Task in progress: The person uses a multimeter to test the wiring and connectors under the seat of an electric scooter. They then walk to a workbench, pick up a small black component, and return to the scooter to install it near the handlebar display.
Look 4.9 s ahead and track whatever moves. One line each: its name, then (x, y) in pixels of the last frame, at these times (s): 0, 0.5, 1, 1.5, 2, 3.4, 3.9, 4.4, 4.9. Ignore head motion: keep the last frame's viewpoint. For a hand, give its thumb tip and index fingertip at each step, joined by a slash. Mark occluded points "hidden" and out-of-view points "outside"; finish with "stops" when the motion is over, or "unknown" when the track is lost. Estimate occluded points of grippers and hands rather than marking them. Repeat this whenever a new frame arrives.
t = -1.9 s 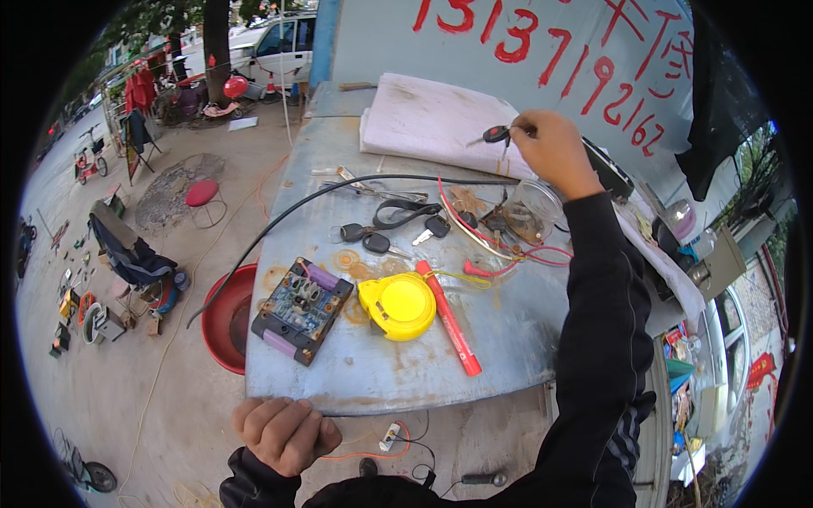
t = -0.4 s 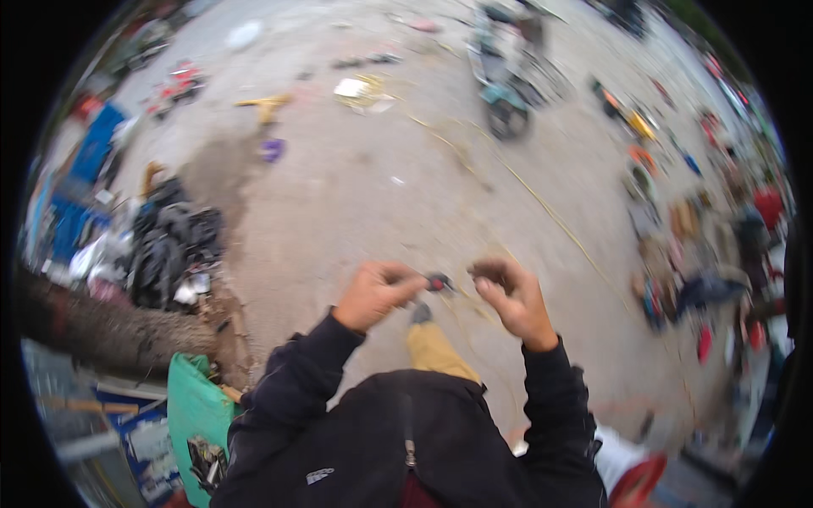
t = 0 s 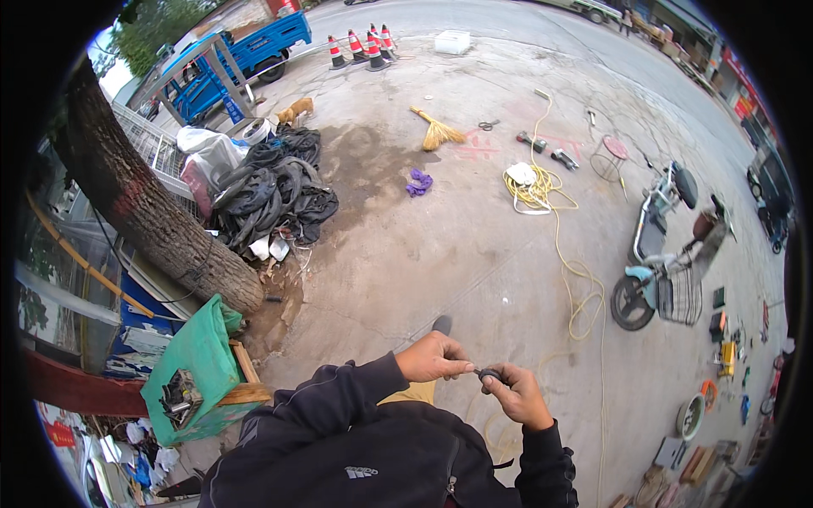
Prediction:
key with black fob head: (489, 375) (596, 246) (677, 213) (690, 223) (673, 213) (709, 195) (710, 214) stops
dirty white rag: (706, 248) (706, 248) (706, 248) (706, 248) (704, 245) (707, 227) stops
left hand: (470, 368)/(463, 371) (520, 194)/(505, 202) (598, 175)/(589, 173) (657, 173)/(649, 171) (705, 212)/(718, 218) (715, 213)/(712, 216) (732, 243)/(730, 258) (726, 241)/(725, 255) (724, 243)/(726, 256)
right hand: (485, 379)/(484, 378) (596, 244)/(589, 247) (677, 214)/(672, 212) (690, 221)/(686, 221) (675, 208)/(670, 214) (710, 194)/(710, 200) (710, 212)/(711, 217) stops

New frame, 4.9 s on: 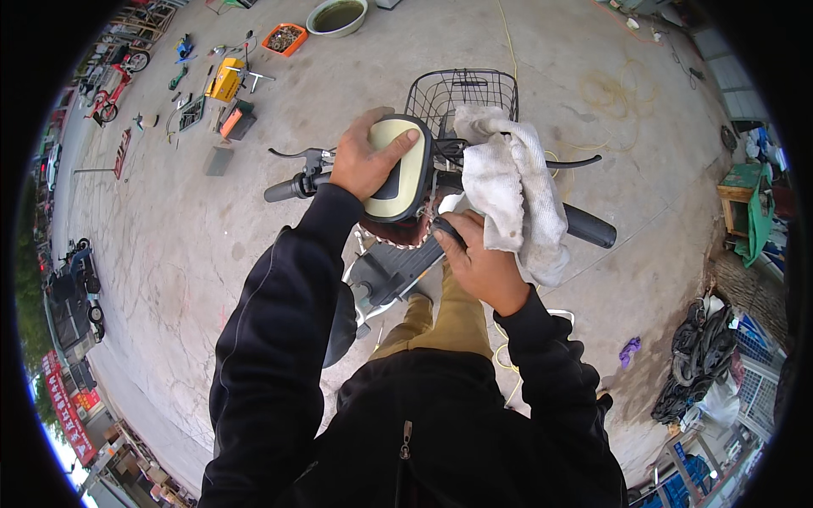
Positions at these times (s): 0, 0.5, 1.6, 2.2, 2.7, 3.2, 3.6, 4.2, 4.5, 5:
key with black fob head: (446, 230) (443, 229) (445, 230) (447, 231) (448, 230) (439, 224) (441, 230) (455, 235) (443, 246) (434, 261)
left hand: (412, 134)/(386, 114) (413, 136)/(388, 117) (414, 135)/(395, 120) (411, 132)/(391, 117) (411, 132)/(391, 117) (411, 133)/(389, 117) (404, 128)/(388, 117) (408, 269)/(401, 260) (400, 281)/(399, 275) (387, 261)/(386, 254)
right hand: (437, 236)/(441, 219) (438, 238)/(446, 218) (440, 238)/(447, 222) (445, 242)/(452, 225) (429, 239)/(436, 225) (429, 229)/(441, 219) (432, 228)/(444, 230) (476, 220)/(450, 217) (457, 235)/(446, 226) (431, 266)/(433, 259)

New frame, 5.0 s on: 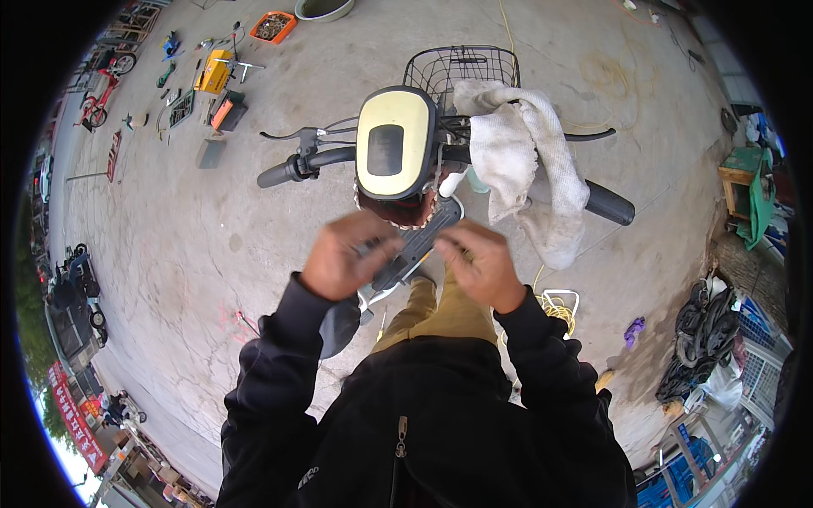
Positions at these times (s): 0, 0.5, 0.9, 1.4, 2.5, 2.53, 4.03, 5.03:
key with black fob head: (441, 241) (451, 203) (434, 192) (429, 189) (441, 190) (439, 190) (451, 192) (449, 194)
left hand: (392, 243)/(389, 235) (396, 106)/(370, 89) (402, 111)/(374, 90) (403, 112)/(377, 92) (388, 103)/(383, 91) (389, 103)/(383, 91) (444, 209)/(458, 191) (444, 203)/(458, 193)
right hand: (438, 246)/(440, 240) (448, 213)/(453, 202) (444, 209)/(446, 194) (433, 207)/(440, 192) (440, 200)/(446, 190) (440, 200)/(446, 191) (448, 204)/(454, 204) (447, 205)/(449, 208)

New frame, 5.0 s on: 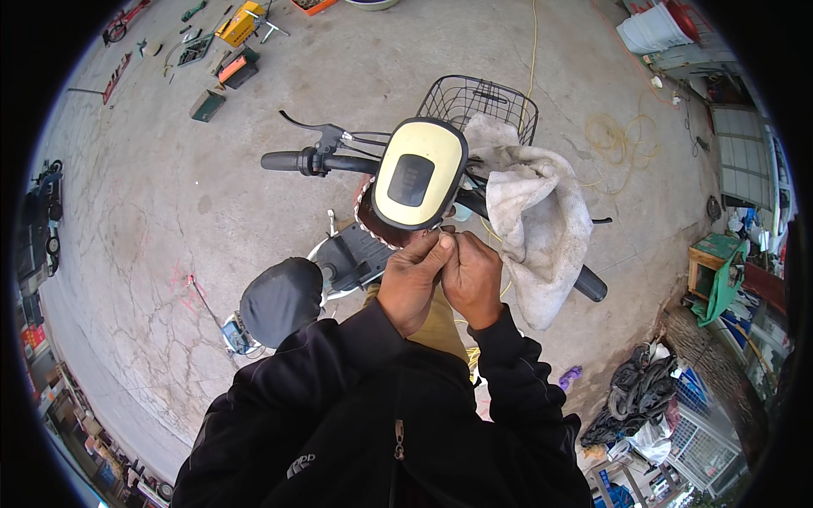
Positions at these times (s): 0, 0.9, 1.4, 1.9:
left hand: (444, 239)/(456, 231) (431, 239)/(450, 232) (420, 232)/(437, 226) (412, 189)/(426, 192)
right hand: (445, 241)/(445, 243) (445, 246)/(450, 236) (450, 243)/(455, 235) (454, 240)/(456, 227)

